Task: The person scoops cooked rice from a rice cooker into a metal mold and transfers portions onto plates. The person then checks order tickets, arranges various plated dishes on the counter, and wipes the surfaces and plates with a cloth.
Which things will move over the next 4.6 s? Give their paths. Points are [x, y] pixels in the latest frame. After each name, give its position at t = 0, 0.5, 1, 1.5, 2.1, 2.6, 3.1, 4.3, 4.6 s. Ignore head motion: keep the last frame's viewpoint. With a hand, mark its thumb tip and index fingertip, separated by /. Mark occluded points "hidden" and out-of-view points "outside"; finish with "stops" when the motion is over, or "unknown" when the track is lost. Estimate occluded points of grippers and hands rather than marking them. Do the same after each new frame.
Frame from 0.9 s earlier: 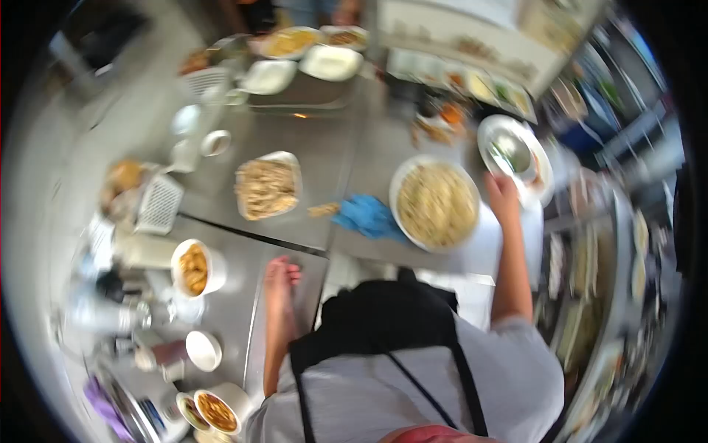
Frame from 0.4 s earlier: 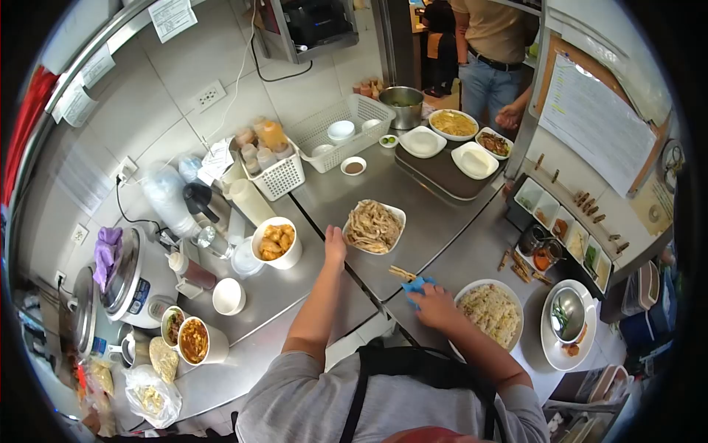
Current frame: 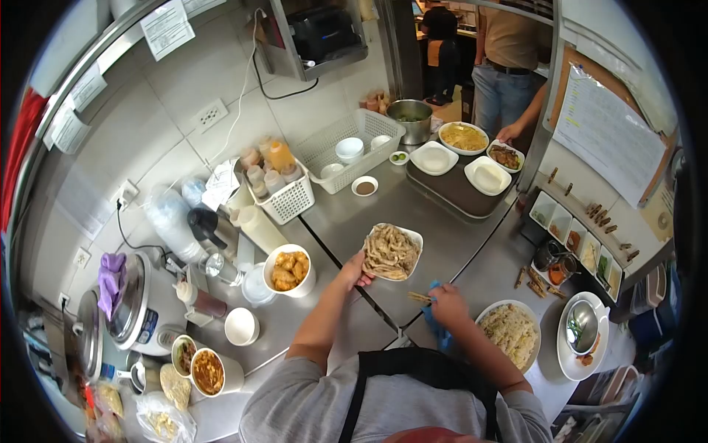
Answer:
blue cloth: [436, 319] [443, 289] [446, 308] [446, 308] [440, 300] [513, 352] [513, 337] stops
round plate of fried rice: [509, 336] [509, 336] [501, 343] [463, 259] [453, 245] stops
square dish of chicken strips: [392, 251] [396, 252] [409, 243] [400, 218] [402, 211] stops
wooden clothespin: [419, 297] [419, 297] [419, 297] [419, 297] [419, 297] [469, 292] [508, 297] [474, 209] [475, 214]
left hand: [359, 252]/[370, 261] [373, 256]/[381, 260] [383, 243]/[389, 250] [375, 215]/[382, 224] [398, 254]/[398, 245] [463, 289]/[465, 289] [486, 301]/[487, 292] [421, 281]/[424, 276] [354, 230]/[356, 223]
right hand: [433, 306]/[430, 296] [448, 308]/[449, 297] [508, 373]/[520, 361] [484, 283]/[489, 272] [451, 306]/[457, 293] [514, 312]/[516, 298] [519, 299]/[521, 294] [479, 198]/[481, 198] [477, 202]/[481, 204]

